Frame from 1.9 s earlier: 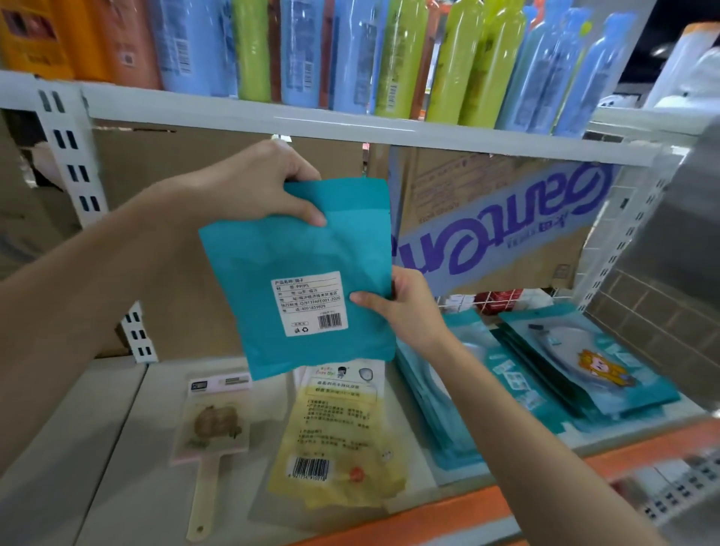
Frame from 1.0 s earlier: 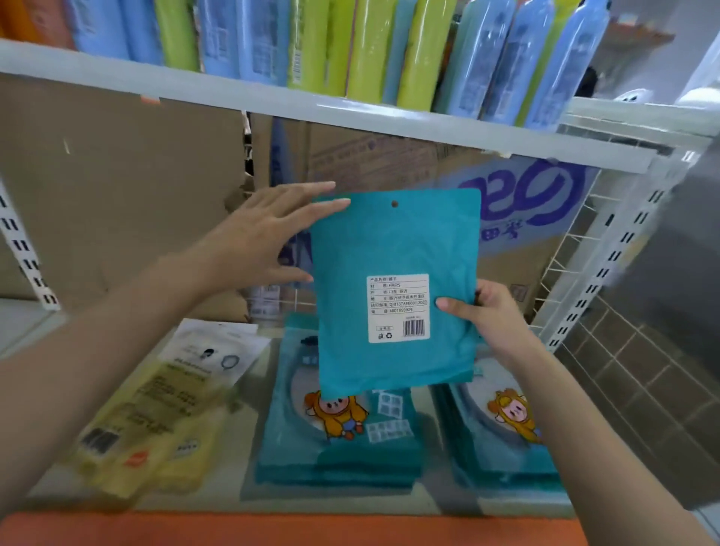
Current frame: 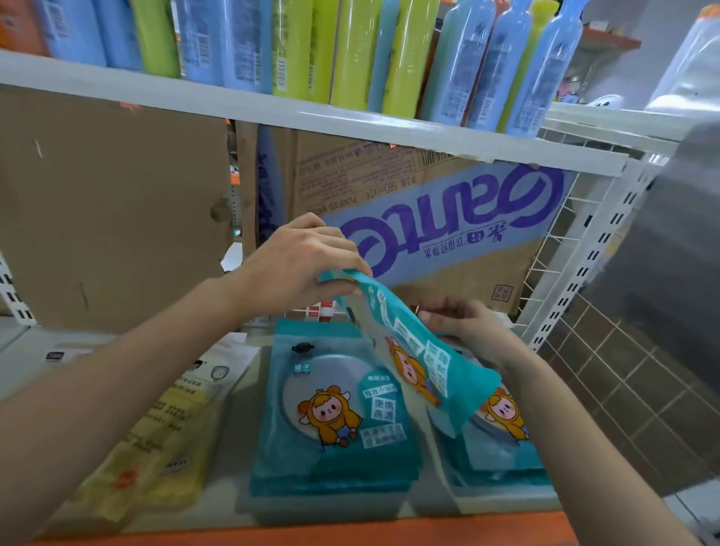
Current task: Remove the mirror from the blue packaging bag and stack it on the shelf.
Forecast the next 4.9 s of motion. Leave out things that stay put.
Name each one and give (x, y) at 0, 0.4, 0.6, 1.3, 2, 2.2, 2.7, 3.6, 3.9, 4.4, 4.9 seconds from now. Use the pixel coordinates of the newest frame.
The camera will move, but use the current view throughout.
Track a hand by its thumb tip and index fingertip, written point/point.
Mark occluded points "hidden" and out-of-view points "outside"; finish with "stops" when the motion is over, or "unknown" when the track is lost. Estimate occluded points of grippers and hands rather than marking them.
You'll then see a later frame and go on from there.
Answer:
teal bag with yellow-rimmed mirror: (411, 343) (404, 322) (404, 318) (465, 292) (504, 372) (500, 384) (495, 393) (499, 396) (499, 396) (497, 389) (497, 389)
left hand: (366, 291)/(368, 281) (380, 273)/(385, 261) (399, 270)/(405, 256) (416, 279)/(410, 251) (467, 348)/(458, 330) (468, 360)/(455, 340) (465, 368)/(446, 350) (466, 369)/(453, 354) (466, 368)/(454, 353) (371, 343)/(355, 307) (141, 383)/(150, 337)
right hand: (417, 318)/(413, 309) (415, 334)/(413, 302) (435, 320)/(439, 308) (520, 337)/(511, 326) (550, 408)/(551, 379) (552, 419)/(549, 387) (556, 425)/(549, 390) (558, 425)/(548, 404) (559, 426)/(549, 410) (469, 378)/(472, 326) (250, 397)/(276, 341)

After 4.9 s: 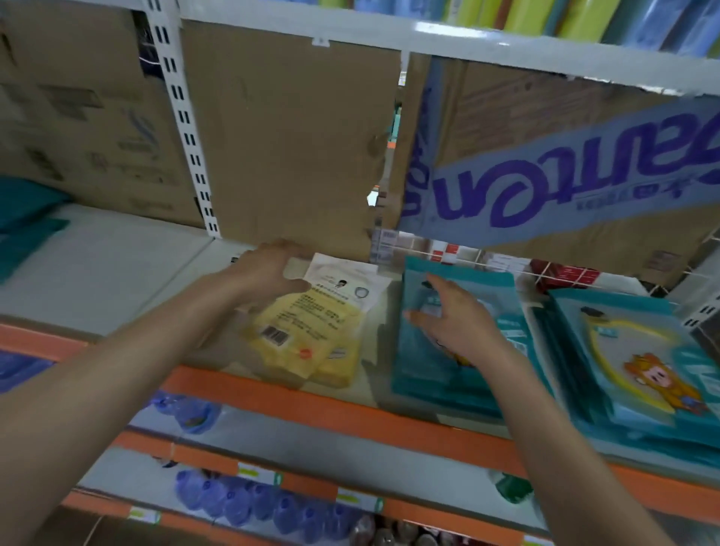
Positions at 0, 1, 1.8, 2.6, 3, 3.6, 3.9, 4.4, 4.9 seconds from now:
yellow bag with green hand mirror: (315, 315) (323, 325) (307, 267) (340, 208) (339, 211) (330, 235) (339, 242) (358, 238) (344, 280)
left hand: (313, 285)/(316, 251) (310, 265)/(316, 238) (286, 202)/(315, 209) (305, 148)/(325, 158) (307, 168)/(314, 85) (313, 165)/(323, 161) (328, 183)/(325, 184) (317, 183)/(305, 122) (318, 234)/(326, 228)
right hand: (402, 310)/(421, 269) (375, 277)/(374, 278) (354, 188)/(349, 191) (343, 238)/(351, 233) (342, 241)/(345, 233) (369, 230)/(366, 227) (333, 247)/(348, 243) (368, 255)/(367, 255) (341, 289)/(341, 288)

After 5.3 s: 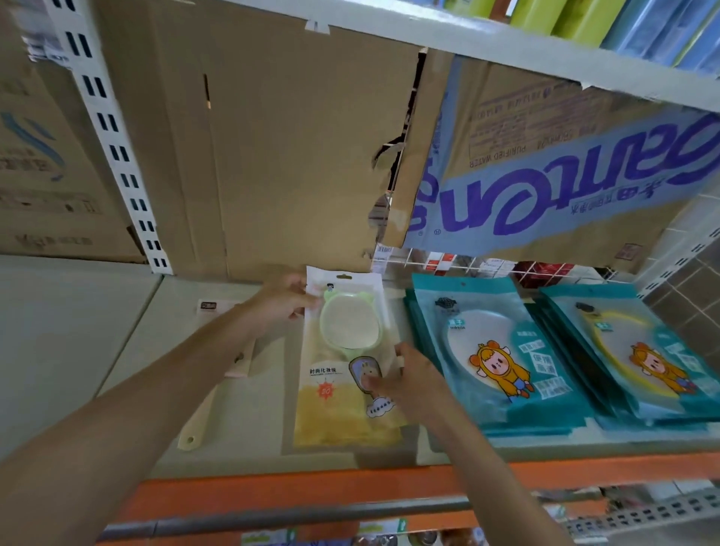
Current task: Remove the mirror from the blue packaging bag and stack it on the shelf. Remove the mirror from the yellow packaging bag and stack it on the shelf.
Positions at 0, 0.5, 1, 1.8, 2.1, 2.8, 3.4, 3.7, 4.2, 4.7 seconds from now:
left hand: (318, 304)/(318, 296) (315, 305)/(304, 283) (339, 332)/(322, 298) (217, 322)/(207, 261) (68, 382)/(36, 302) outside outside outside outside outside
right hand: (361, 374)/(389, 347) (360, 370)/(395, 335) (355, 386)/(385, 367) (289, 348)/(313, 285) (189, 385)/(217, 305) outside outside outside outside outside

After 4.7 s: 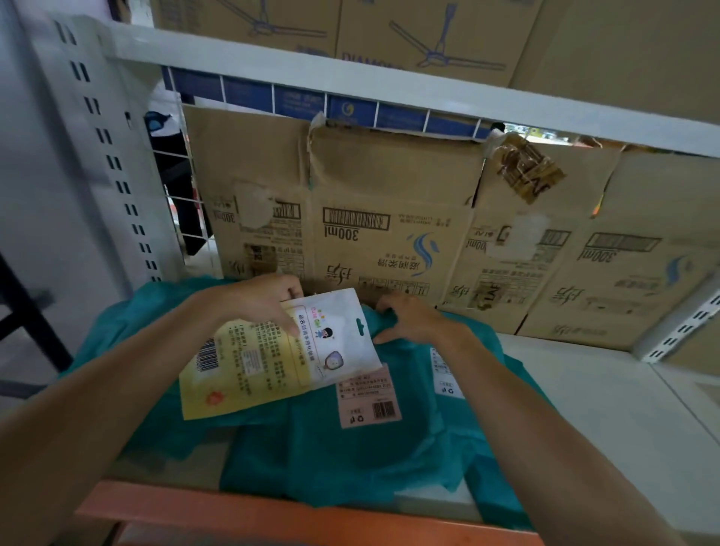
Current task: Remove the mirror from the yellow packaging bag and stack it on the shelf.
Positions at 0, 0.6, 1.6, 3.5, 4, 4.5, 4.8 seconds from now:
teal bag with orange-rimmed mirror: (369, 400) (462, 361) outside outside outside outside outside
yellow bag with pale blue hand mirror: (279, 353) (337, 259) outside outside stops
left hand: (300, 337)/(301, 310) (354, 243)/(357, 237) outside outside outside outside outside
right hand: (374, 340)/(376, 311) (486, 277)/(496, 282) outside outside outside outside outside

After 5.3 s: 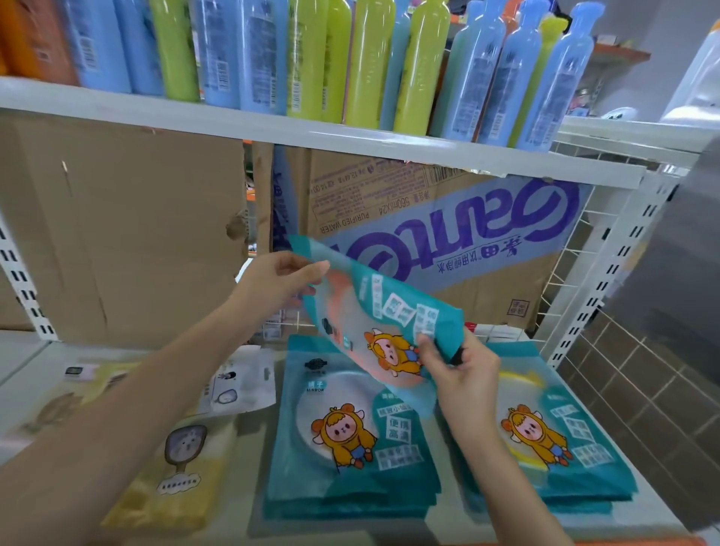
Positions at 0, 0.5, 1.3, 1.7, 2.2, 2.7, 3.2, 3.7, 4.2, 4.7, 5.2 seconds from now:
teal bag with orange-rimmed mirror: (377, 324) (396, 306) (359, 345) (357, 395) (348, 412) stops
yellow bag with pale blue hand mirror: (186, 383) (186, 383) (186, 383) (186, 383) (186, 383) (186, 383) (186, 383) (186, 383) (135, 390) (141, 381) (90, 341)
left hand: (325, 263)/(321, 269) (331, 339)/(332, 316) (312, 324)/(320, 309) (320, 365)/(316, 353) (311, 379)/(306, 360) (312, 376)/(309, 355) (311, 375)/(309, 356) (245, 336)/(234, 331) (109, 354)/(121, 319) (87, 345)/(108, 319) (113, 278)/(130, 264)
right hand: (415, 330)/(418, 338) (458, 336)/(452, 323) (404, 399)/(419, 348) (395, 435)/(414, 394) (390, 444)/(406, 407) (389, 442)/(399, 417) (390, 440)/(402, 410) (342, 394)/(357, 349) (175, 421)/(197, 373) (173, 420)/(162, 419) (161, 292)/(176, 298)

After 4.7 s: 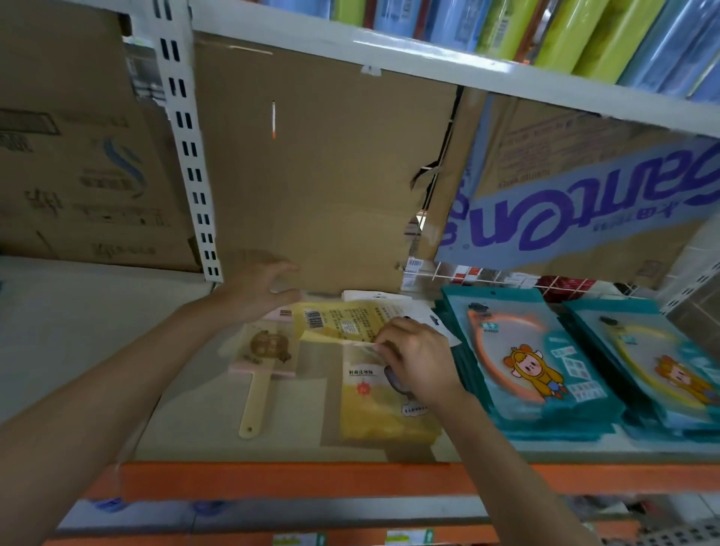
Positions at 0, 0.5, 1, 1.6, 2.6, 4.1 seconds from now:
yellow bag with pale blue hand mirror: (374, 323) (390, 288) (384, 276) (403, 267) (391, 296) (387, 362)
left hand: (307, 289)/(303, 265) (396, 229)/(383, 215) (375, 238)/(359, 246) (349, 244)/(346, 256) (365, 236)/(377, 243) (372, 319)/(368, 303)
right hand: (382, 357)/(380, 356) (408, 243)/(413, 249) (422, 246)/(423, 240) (455, 292)/(457, 276) (416, 302)/(412, 287) (412, 378)/(430, 351)

